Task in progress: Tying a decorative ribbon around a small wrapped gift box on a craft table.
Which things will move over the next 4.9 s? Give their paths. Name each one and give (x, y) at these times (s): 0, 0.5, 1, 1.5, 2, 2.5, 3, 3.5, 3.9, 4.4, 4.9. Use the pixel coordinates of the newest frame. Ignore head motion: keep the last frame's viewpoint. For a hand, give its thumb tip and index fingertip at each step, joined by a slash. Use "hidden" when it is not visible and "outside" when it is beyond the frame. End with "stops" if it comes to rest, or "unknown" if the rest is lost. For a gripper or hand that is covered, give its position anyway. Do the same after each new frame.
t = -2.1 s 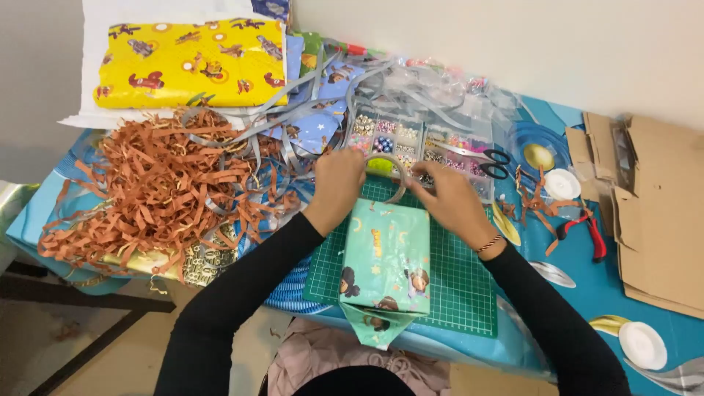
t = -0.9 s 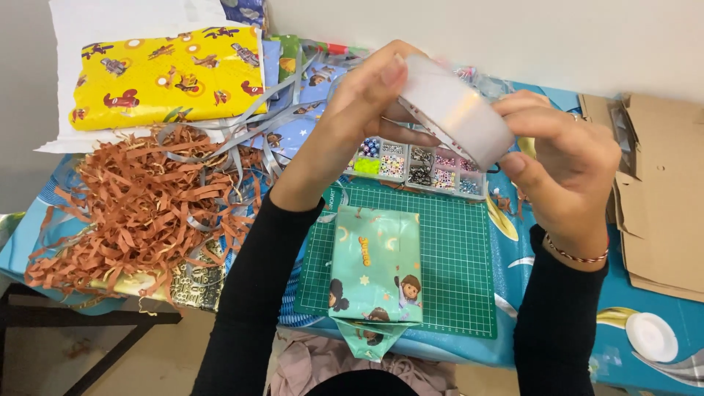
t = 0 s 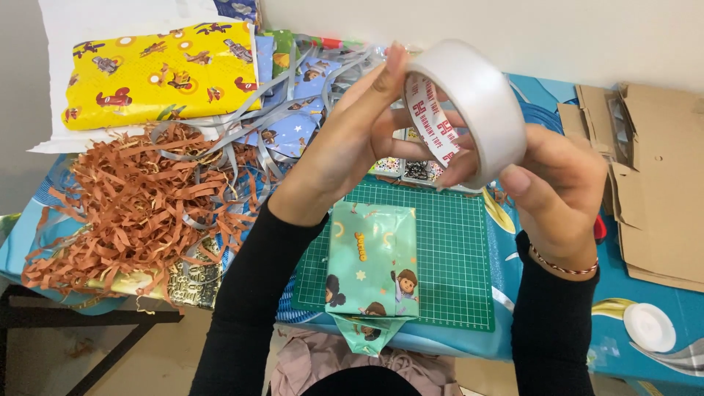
clear tape roll: (464, 114) (454, 132) (450, 128) (459, 135) (466, 202) (471, 208) (471, 210) (459, 199) (472, 205) (461, 202) (467, 204)
left hand: (396, 57)/(444, 61) (417, 78)/(443, 31) (412, 94)/(437, 58) (424, 118)/(448, 80) (464, 224)/(464, 237) (476, 213)/(435, 227) (462, 215)/(430, 228) (499, 208)/(442, 232) (472, 206)/(425, 210) (470, 206)/(416, 211) (472, 216)/(440, 220)
right hand: (507, 176)/(468, 138) (481, 182)/(451, 128) (507, 177)/(443, 167) (500, 169)/(451, 164) (555, 169)/(491, 142) (534, 187)/(466, 154) (539, 201)/(459, 158) (530, 203)/(462, 155) (546, 205)/(463, 147) (540, 212)/(453, 148) (565, 201)/(464, 137)

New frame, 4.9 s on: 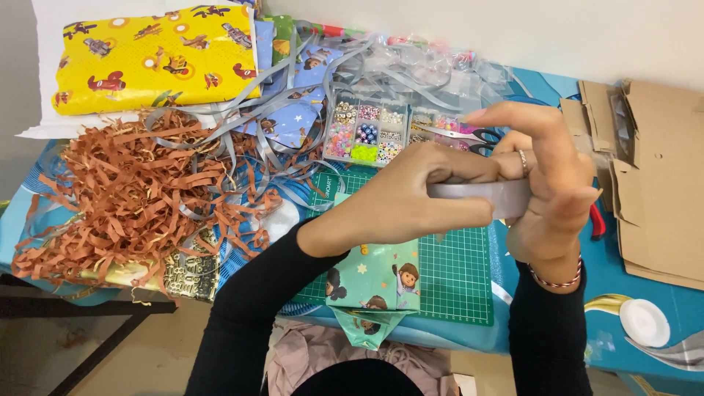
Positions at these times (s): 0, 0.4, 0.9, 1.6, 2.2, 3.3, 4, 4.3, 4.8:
clear tape roll: (481, 197) (476, 194) (481, 174) (426, 134) (430, 142) (442, 129) (438, 125) (451, 134) (444, 151)
left hand: (485, 209)/(451, 213) (486, 208)/(437, 201) (497, 206)/(488, 196) (451, 179)/(459, 147) (450, 185)/(432, 190) (464, 150)/(443, 161) (469, 165)/(441, 165) (462, 175)/(458, 164) (446, 184)/(444, 181)
right hand: (592, 194)/(476, 128) (582, 185)/(469, 117) (624, 145)/(563, 96) (474, 134)/(480, 144) (476, 154)/(487, 150) (534, 113)/(534, 135) (482, 123)/(491, 135) (517, 122)/(516, 147) (527, 128)/(528, 155)

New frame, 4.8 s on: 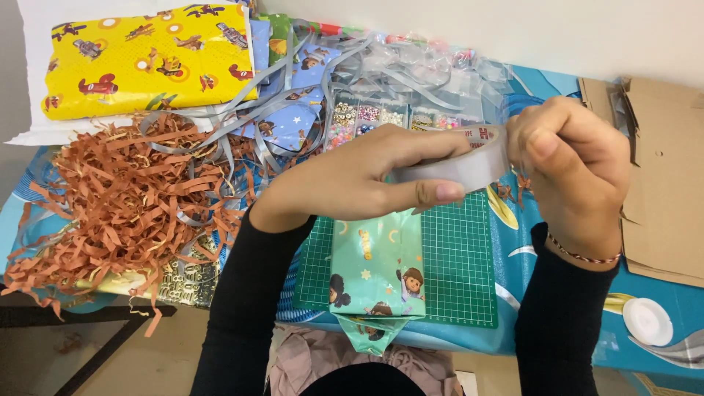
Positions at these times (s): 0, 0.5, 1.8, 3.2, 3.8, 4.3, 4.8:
clear tape roll: (453, 160) (424, 144) (433, 213) (418, 149) (408, 145) (401, 139) (412, 161)
black-handled scissors: hidden hidden hidden (476, 144) (487, 137) (511, 132) (485, 134)
left hand: (458, 196)/(453, 191) (433, 171)/(447, 117) (462, 200)/(460, 186) (456, 108)/(450, 113) (440, 95)/(431, 85) (429, 89)/(413, 57) (442, 112)/(432, 74)
right hand: (538, 136)/(538, 162) (487, 116)/(486, 145) (451, 175)/(466, 171) (488, 157)/(495, 150) (497, 152)/(510, 147) (538, 171)/(539, 137) (519, 165)/(523, 137)

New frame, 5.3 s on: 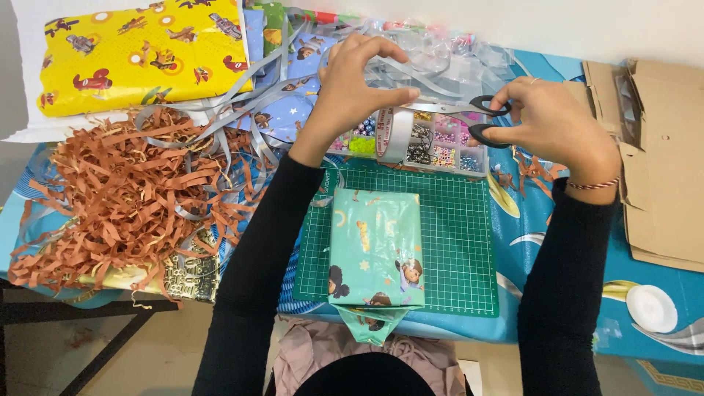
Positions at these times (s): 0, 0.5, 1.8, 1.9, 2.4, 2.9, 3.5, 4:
clear tape roll: (394, 134) (375, 121) (353, 111) (352, 108) (353, 98) (368, 122) hidden hidden
black-handled scissors: (460, 111) (446, 105) (461, 94) (457, 96) (459, 109) (461, 118) (454, 122) hidden
left hand: (415, 93)/(403, 67) (397, 80)/(382, 69) (367, 40)/(361, 70) (365, 41)/(358, 67) (363, 36)/(358, 54) (401, 79)/(383, 87) (432, 164)/(408, 52) (433, 174)/(406, 79)
right hand: (483, 134)/(493, 114) (462, 122)/(475, 114) (475, 105)/(484, 116) (472, 108)/(481, 119) (470, 116)/(490, 133) (465, 121)/(492, 140) (469, 102)/(477, 115) (432, 152)/(423, 156)

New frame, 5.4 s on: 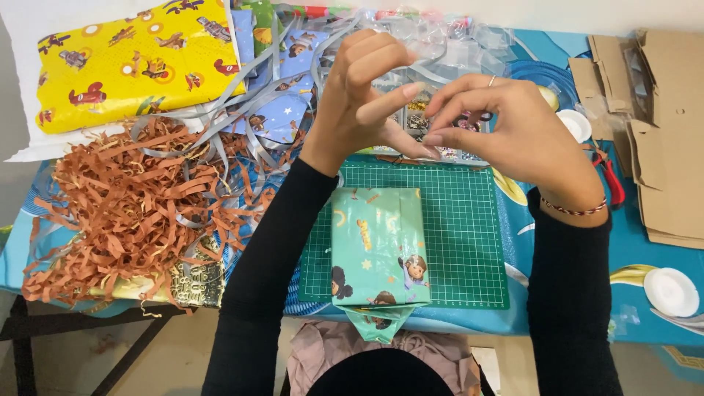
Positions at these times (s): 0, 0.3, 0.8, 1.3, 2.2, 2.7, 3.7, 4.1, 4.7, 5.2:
cut strip of clear tape: (424, 99) (548, 58) (395, 381) (394, 344) (424, 329) (417, 303) (416, 302) (424, 298) (414, 297) (413, 293)
left hand: (437, 161)/(416, 87) (464, 98)/(413, 57) (373, 367)/(377, 351) (369, 332)/(380, 321) (373, 299)/(366, 308) (380, 303)/(374, 303) (380, 302)/(375, 299) (380, 302)/(375, 298) (377, 305)/(375, 297) (372, 304)/(370, 296)
right hand: (428, 137)/(430, 142) (567, 46)/(582, 31) (400, 375)/(403, 394) (403, 344)/(402, 351) (410, 332)/(431, 334) (399, 313)/(398, 309) (391, 298)/(400, 307) (395, 307)/(464, 300) (391, 300)/(433, 293) (394, 303)/(434, 300)

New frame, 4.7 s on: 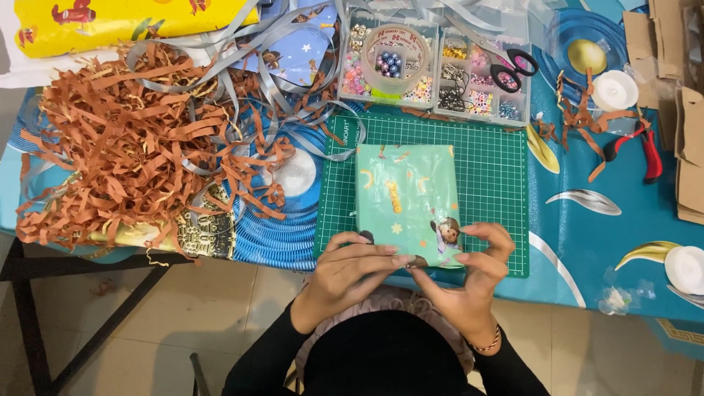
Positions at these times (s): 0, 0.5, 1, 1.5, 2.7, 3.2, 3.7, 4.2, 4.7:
mint green wrapped gift box: (408, 206) (407, 205) (407, 207) (407, 208) (419, 220) (419, 224) (424, 225) (429, 220) (429, 220)
left hand: (398, 267)/(399, 259) (393, 265)/(395, 257) (393, 268)/(393, 258) (377, 248)/(349, 190) (353, 222)/(351, 170) (366, 212)/(361, 162) (369, 217)/(365, 159) (353, 212)/(364, 200) (274, 76)/(267, 91)
right hand: (414, 263)/(464, 258) (417, 265)/(466, 266) (409, 275)/(452, 278) (445, 232)/(462, 182) (491, 230)/(470, 178) (489, 200)/(467, 162) (490, 210)/(472, 164) (498, 224)/(488, 204) (487, 307)/(493, 294)

